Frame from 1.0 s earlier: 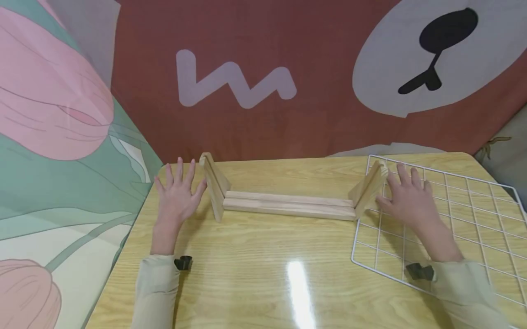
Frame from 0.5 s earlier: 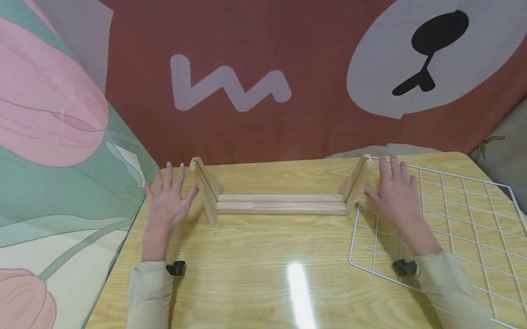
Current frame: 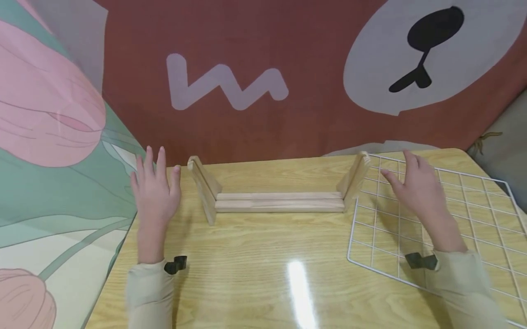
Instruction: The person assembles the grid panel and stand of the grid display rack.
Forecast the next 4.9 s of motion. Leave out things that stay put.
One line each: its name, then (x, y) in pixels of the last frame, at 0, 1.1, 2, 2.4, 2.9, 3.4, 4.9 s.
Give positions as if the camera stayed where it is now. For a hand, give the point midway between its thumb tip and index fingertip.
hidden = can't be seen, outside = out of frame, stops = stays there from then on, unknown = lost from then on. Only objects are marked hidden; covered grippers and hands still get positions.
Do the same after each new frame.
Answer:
left hand: (171, 156) (235, 152) (288, 166) (301, 173) (312, 182) (320, 187) (370, 190)
right hand: (398, 160) (433, 159) (452, 159) (455, 160) (455, 163) (458, 165) (473, 169)

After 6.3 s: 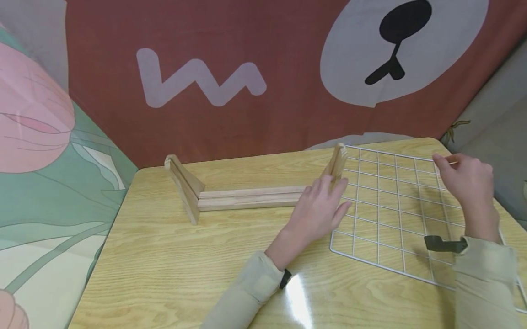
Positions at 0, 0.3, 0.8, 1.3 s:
left hand: (351, 192) (355, 195) (359, 203) (359, 208)

